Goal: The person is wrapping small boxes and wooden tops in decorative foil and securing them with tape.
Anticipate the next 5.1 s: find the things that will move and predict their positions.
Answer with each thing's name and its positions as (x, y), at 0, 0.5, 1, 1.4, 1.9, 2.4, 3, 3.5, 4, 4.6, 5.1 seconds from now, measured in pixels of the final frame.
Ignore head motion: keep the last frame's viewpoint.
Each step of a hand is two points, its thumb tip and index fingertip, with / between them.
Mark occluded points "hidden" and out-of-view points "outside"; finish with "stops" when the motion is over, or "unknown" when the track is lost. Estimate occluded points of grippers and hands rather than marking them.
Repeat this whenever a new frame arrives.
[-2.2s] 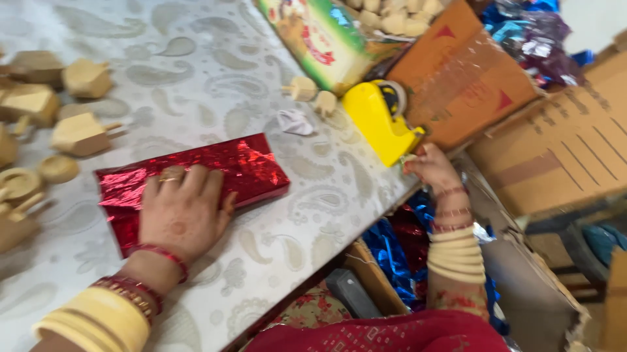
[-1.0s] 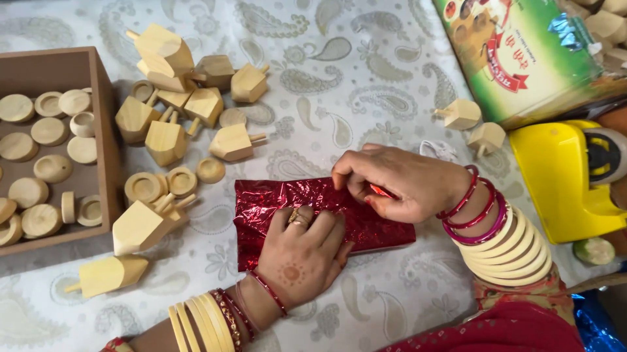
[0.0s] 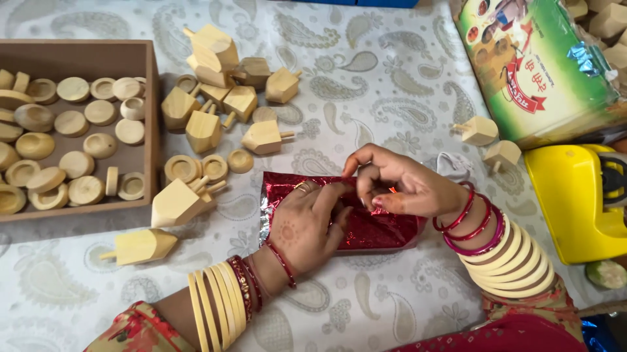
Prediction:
piece of clear tape: (373, 207) (362, 210) (360, 199) (355, 206) (357, 208) (355, 207) (355, 207) (356, 209) (354, 211) (355, 214) (354, 204)
left hand: (348, 214)/(349, 190) (347, 216)/(345, 200) (347, 209)/(343, 195) (342, 213)/(345, 196) (344, 218)/(340, 209) (344, 210)/(340, 197) (343, 217)/(339, 203) (344, 212)/(340, 202) (342, 209)/(342, 201) (343, 220)/(339, 209) (340, 213)/(337, 198)
right hand: (376, 203)/(349, 175) (365, 212)/(346, 186) (371, 196)/(357, 173) (367, 206)/(359, 198) (368, 206)/(363, 203) (365, 204)/(358, 197) (364, 206)/(356, 198) (366, 207)/(360, 199) (365, 210)/(360, 205) (366, 212)/(359, 205) (364, 204)/(355, 185)

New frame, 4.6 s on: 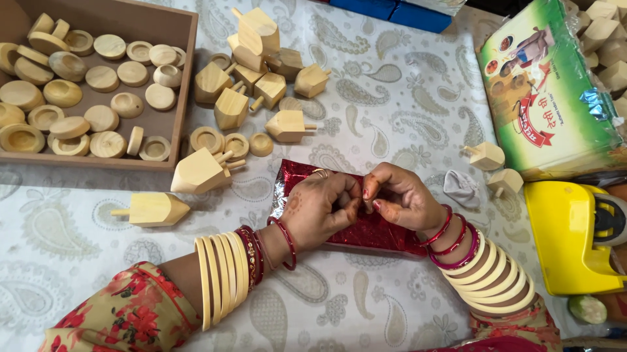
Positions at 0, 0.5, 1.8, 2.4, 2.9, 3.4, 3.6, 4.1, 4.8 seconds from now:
piece of clear tape: (368, 205) (369, 196) (363, 197) (361, 196) (358, 197) (361, 198) (363, 201) stops
left hand: (356, 209)/(354, 198) (355, 202)/(354, 187) (351, 202)/(346, 190) (350, 199)/(349, 187) (350, 202)/(344, 190) (349, 199)/(349, 188) stops
right hand: (379, 205)/(373, 197) (378, 196)/(372, 178) (373, 200)/(367, 184) (369, 198)/(366, 181) (367, 203)/(363, 187) (371, 199)/(369, 182) (374, 202)/(372, 185) stops

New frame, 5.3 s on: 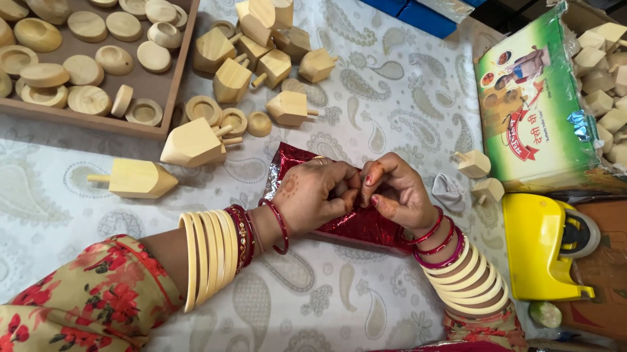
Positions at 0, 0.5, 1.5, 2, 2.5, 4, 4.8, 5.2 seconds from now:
piece of clear tape: (364, 198) (365, 196) (364, 190) (363, 187) (361, 183) (359, 180) (359, 205) (362, 182)
left hand: (352, 196)/(352, 187) (351, 199)/(351, 186) (351, 195)/(355, 179) (351, 195)/(349, 183) (352, 192)/(349, 179) (350, 185)/(348, 174) (347, 192)/(344, 174) (351, 196)/(354, 176)
right hand: (377, 200)/(375, 183) (375, 196)/(376, 182) (373, 192)/(375, 179) (372, 188)/(372, 172) (370, 186)/(369, 157) (365, 186)/(367, 159) (371, 204)/(366, 163) (370, 185)/(368, 148)

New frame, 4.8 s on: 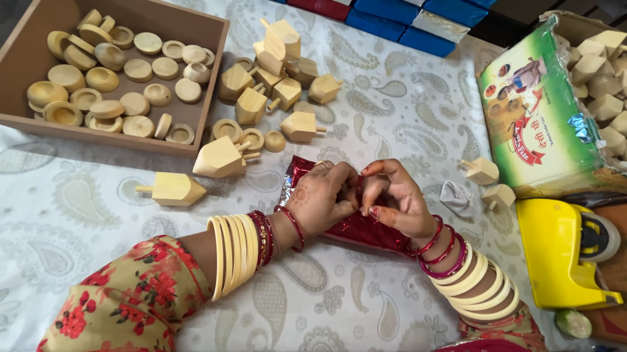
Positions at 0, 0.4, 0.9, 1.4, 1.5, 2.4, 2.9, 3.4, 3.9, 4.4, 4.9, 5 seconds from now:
piece of clear tape: (363, 208) (367, 189) (365, 178) (361, 176) (363, 178) (371, 190) (374, 195) (388, 187) (381, 200) (379, 192) (368, 192) (369, 191)
left hand: (353, 198)/(350, 182) (356, 200)/(357, 182) (353, 183)/(350, 176) (355, 180)/(350, 173) (357, 181)/(352, 173) (357, 190)/(353, 158) (356, 187)/(355, 153) (350, 189)/(371, 163) (372, 218)/(375, 160) (359, 191)/(368, 157) stops
right hand: (375, 207)/(368, 170) (375, 191)/(371, 158) (379, 190)/(380, 143) (369, 188)/(370, 173) (368, 185)/(370, 174) (376, 196)/(378, 191) (378, 202)/(380, 199) (397, 189)/(399, 174) (386, 204)/(393, 167) (389, 204)/(392, 188) (373, 199)/(373, 190) (373, 198)/(373, 189)

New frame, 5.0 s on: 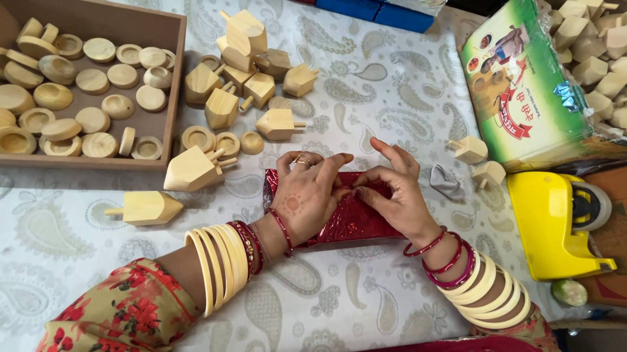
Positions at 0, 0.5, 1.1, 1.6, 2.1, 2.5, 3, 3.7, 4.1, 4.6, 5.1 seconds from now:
red foil-wrapped box: (339, 206) (345, 207) (342, 207) (343, 209) (361, 208) (371, 197) (382, 189) (363, 145) (377, 182) (361, 187) (357, 175)
left hand: (344, 191)/(349, 156) (346, 191)/(343, 146) (339, 185)/(345, 149) (333, 172)/(335, 160) (344, 175)/(339, 158) (355, 235)/(361, 201) (348, 210)/(365, 176) (324, 138)/(321, 100) (357, 160)/(358, 130) (370, 148)/(357, 119) (357, 160)/(348, 131)
right hand: (359, 195)/(358, 186) (372, 184)/(378, 171) (371, 197)/(357, 178) (368, 200)/(360, 176) (377, 180)/(374, 167) (390, 169)/(395, 175) (391, 169)/(388, 164) (395, 180)/(395, 126) (416, 177)/(410, 125) (380, 160)/(380, 140) (464, 139)/(456, 123)

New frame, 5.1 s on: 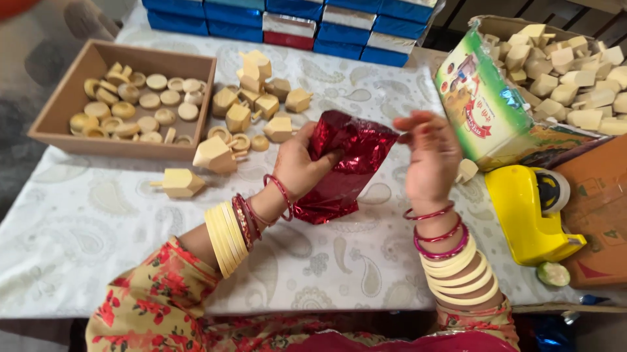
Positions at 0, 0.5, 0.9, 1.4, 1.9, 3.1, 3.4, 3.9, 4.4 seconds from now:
red foil-wrapped box: (340, 166) (333, 170) (328, 175) (324, 177) (326, 179) (330, 174) (328, 175) stops
left hand: (338, 154)/(331, 133) (337, 152)/(326, 130) (336, 159)/(324, 123) (334, 136)/(329, 130) (337, 153)/(316, 106) (292, 145)/(313, 122) (315, 166)/(330, 143) (329, 166)/(337, 152) (325, 153)/(327, 141)
right hand: (414, 129)/(409, 120) (378, 150)/(359, 132) (349, 169)/(340, 149) (342, 182)/(330, 153) (352, 181)/(336, 150) (356, 169)/(344, 154) (356, 168)/(344, 153) (354, 165)/(344, 151) (354, 159)/(349, 146)

